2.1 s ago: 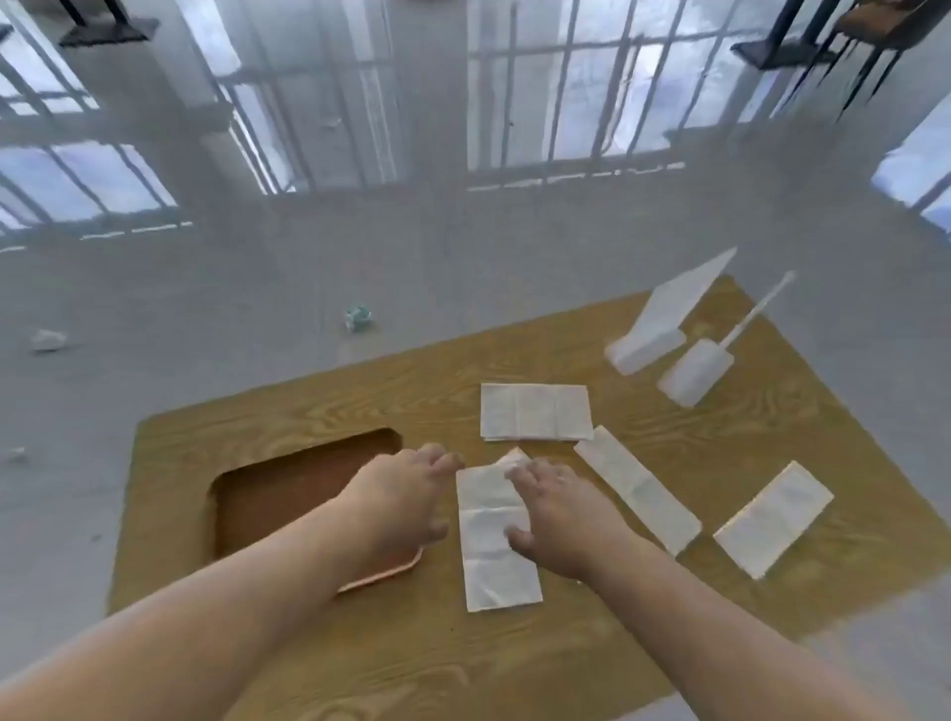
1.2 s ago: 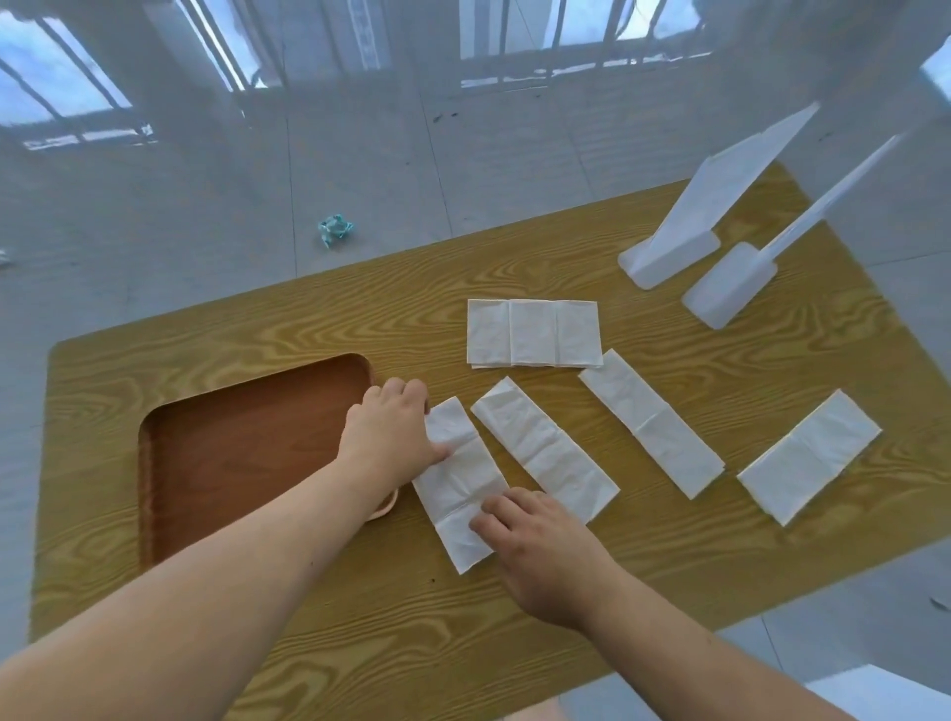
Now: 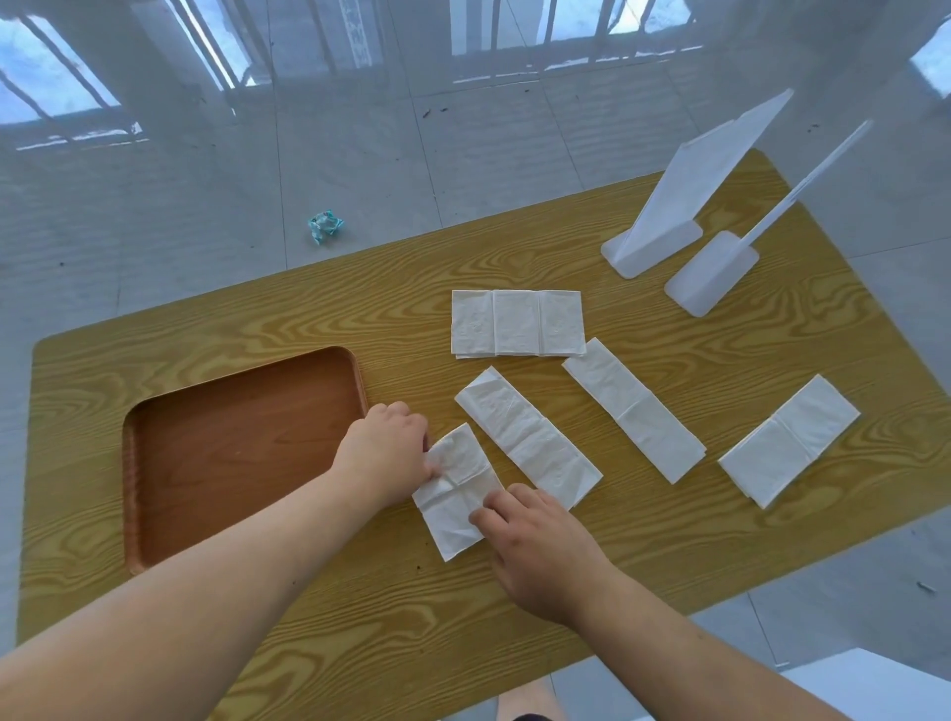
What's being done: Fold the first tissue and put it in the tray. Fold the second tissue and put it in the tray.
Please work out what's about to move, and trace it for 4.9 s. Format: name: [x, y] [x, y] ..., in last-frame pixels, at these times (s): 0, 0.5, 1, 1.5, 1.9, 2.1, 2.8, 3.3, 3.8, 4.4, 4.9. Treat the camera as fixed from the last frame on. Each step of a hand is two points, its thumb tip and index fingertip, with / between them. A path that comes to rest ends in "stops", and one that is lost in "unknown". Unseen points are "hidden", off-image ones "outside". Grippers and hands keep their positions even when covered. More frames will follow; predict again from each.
white paper tissue: [458, 492] [459, 492] [459, 482] [467, 495] [459, 494] [405, 471] [289, 453] [275, 454] [261, 454] stops
white paper tissue: [529, 439] [529, 439] [529, 439] [529, 439] [529, 439] [529, 439] [529, 439] [529, 439] [476, 465] [476, 459] [508, 463]
left hand: [446, 459]/[424, 443] [454, 457]/[433, 425] [440, 447]/[443, 431] [457, 488]/[439, 454] [434, 493]/[437, 481] [364, 467]/[366, 442] [221, 452]/[206, 475] [292, 437]/[276, 448] [442, 455]/[427, 398] [446, 428]/[442, 409] [494, 464]/[480, 410]
right hand: [494, 543]/[478, 523] [503, 538]/[483, 515] [493, 560]/[470, 519] [505, 539]/[493, 530] [469, 482]/[471, 420] [404, 468]/[395, 462] [285, 438]/[298, 451] [388, 433]/[399, 408] [487, 505]/[468, 462] [509, 501]/[488, 458] [550, 500]/[531, 467]

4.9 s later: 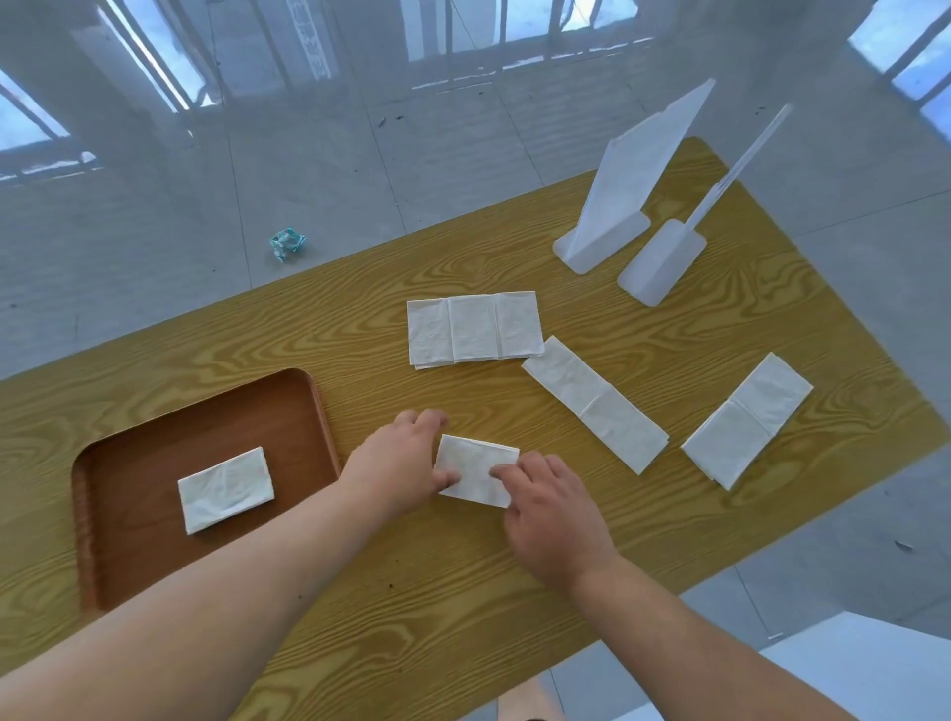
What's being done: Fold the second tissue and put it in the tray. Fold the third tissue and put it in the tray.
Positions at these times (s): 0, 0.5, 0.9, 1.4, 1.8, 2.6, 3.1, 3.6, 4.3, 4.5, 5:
white paper tissue: [475, 470] [463, 454] [305, 447] [219, 488] stops
white paper tissue: [596, 404] [596, 404] [596, 404] [596, 404] [596, 404] [553, 419] [464, 461] [435, 475] [435, 448] [443, 452] [417, 455]
left hand: [459, 472]/[443, 419] [441, 459]/[443, 434] [272, 478]/[274, 456] [188, 498]/[175, 525] [189, 499]/[158, 522] [417, 458]/[412, 442] [424, 468]/[408, 445] [433, 473]/[416, 460] [430, 446]/[418, 424] [430, 450]/[419, 401] [383, 460]/[382, 451]
right hand: [517, 504]/[496, 472] [480, 466]/[504, 401] [315, 464]/[312, 448] [245, 481]/[260, 491] [245, 474]/[264, 488] [502, 468]/[516, 423] [490, 500]/[473, 462] [477, 470]/[450, 435] [437, 453]/[443, 447] [440, 451]/[436, 440] [429, 455]/[427, 447]

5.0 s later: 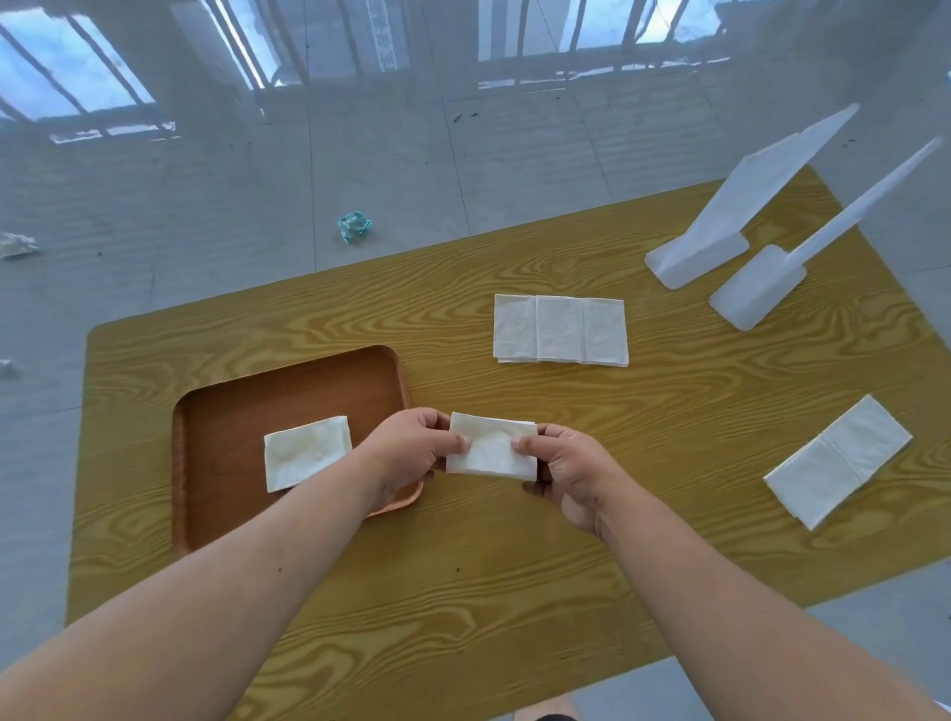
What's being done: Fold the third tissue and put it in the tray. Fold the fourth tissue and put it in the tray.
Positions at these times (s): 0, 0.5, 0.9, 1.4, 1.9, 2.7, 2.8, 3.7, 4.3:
white paper tissue: [492, 446] [322, 450] [316, 454] [299, 454] stops
white paper tissue: [560, 330] [560, 330] [560, 330] [555, 329] [541, 436] [559, 403] [558, 406] [549, 409] [549, 408]
left hand: [466, 446]/[464, 437] [291, 449]/[277, 473] [274, 453]/[256, 471] [434, 412]/[423, 398] [495, 450]/[471, 420] [518, 380]/[500, 395] [527, 427]/[512, 410] [523, 423]/[522, 404] [532, 426]/[523, 411]
right hand: [511, 448]/[509, 439] [350, 440]/[363, 455] [329, 441]/[351, 452] [525, 380]/[539, 342] [553, 497]/[534, 459] [572, 435]/[582, 448] [583, 432]/[599, 412] [573, 430]/[568, 432] [567, 427]/[565, 423]

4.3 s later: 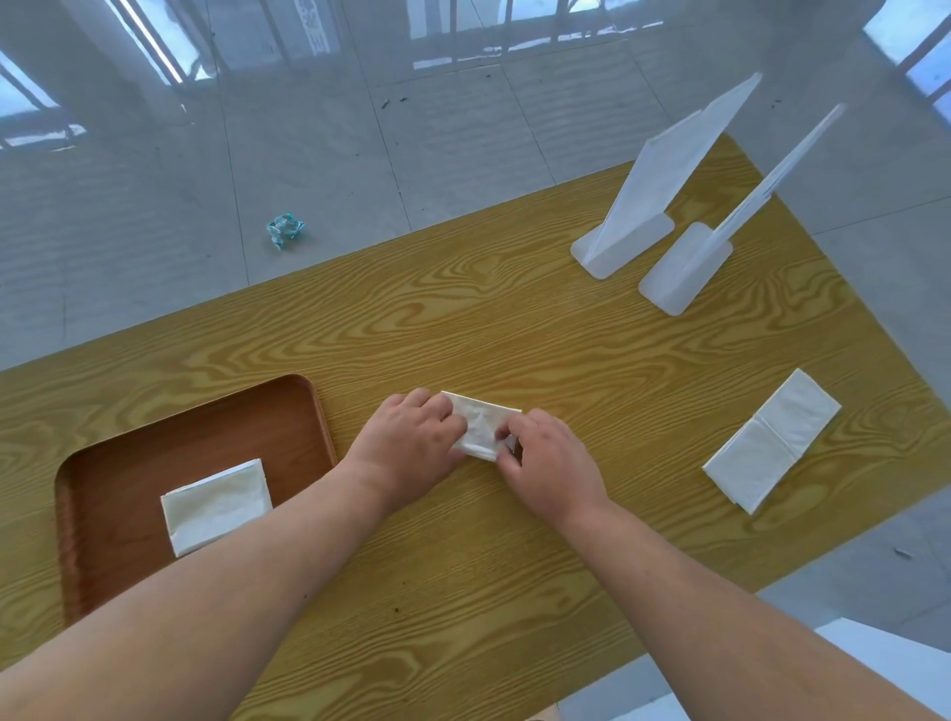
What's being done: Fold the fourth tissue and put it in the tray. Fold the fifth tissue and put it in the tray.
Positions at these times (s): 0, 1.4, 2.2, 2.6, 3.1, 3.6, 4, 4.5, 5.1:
white paper tissue: [478, 425] [175, 522] hidden hidden hidden [204, 500] stops
white paper tissue: [771, 440] [771, 440] [771, 440] [723, 426] [605, 398] [470, 419] [457, 430] [448, 433] [470, 386]
left hand: [463, 446]/[454, 429] [171, 516]/[152, 528] [423, 456]/[419, 399] [650, 480]/[659, 422] [564, 459]/[579, 422] [392, 477]/[397, 446] [421, 497]/[404, 439] [441, 458]/[415, 432] [466, 423]/[466, 403]
right hand: [500, 443]/[499, 437] [232, 496]/[254, 508] [504, 437]/[523, 411] [715, 491]/[747, 464] [568, 463]/[579, 411] [410, 478]/[391, 425] [480, 462]/[456, 427] [489, 455]/[472, 440] [483, 394]/[474, 393]

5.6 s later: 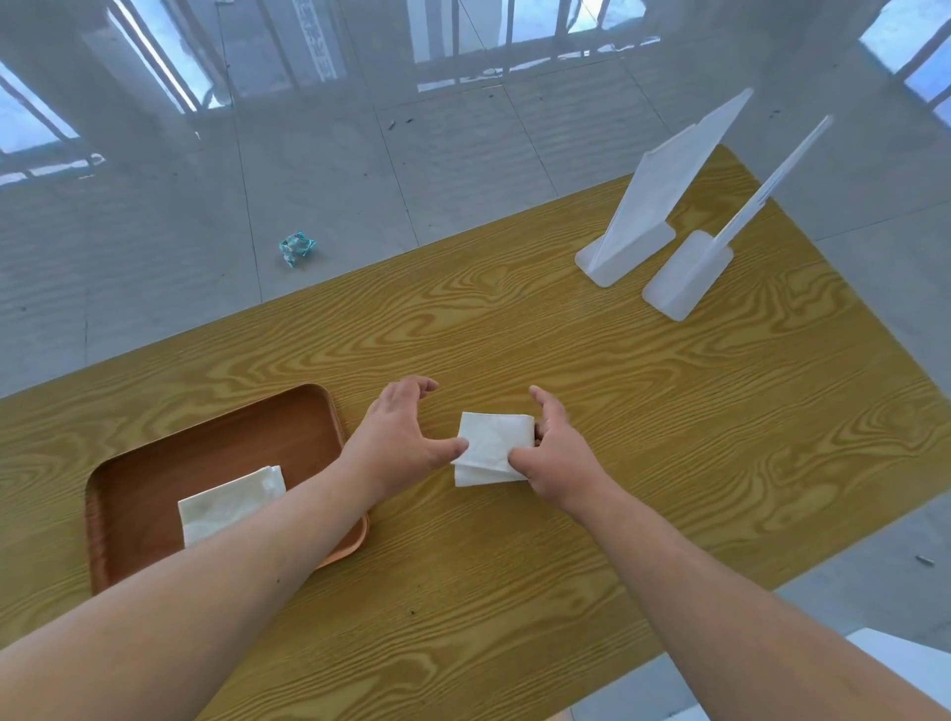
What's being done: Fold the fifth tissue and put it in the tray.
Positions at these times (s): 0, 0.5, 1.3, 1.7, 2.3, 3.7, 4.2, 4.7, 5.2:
white paper tissue: [493, 447] [491, 420] [468, 414] [481, 453] [476, 418] [456, 458] [416, 439] [234, 475] [161, 538]
left hand: [468, 442]/[434, 384] [454, 443]/[433, 411] [431, 460]/[451, 420] [433, 440]/[458, 401] [421, 437]/[432, 415] [445, 459]/[431, 433] [409, 448]/[402, 410] [259, 466]/[264, 465] [180, 517]/[173, 554]
right hand: [515, 460]/[528, 388] [510, 449]/[524, 402] [501, 437]/[503, 433] [510, 476]/[486, 451] [492, 421]/[500, 435] [508, 486]/[477, 475] [452, 443]/[455, 437] [311, 454]/[300, 456] [254, 499]/[282, 510]

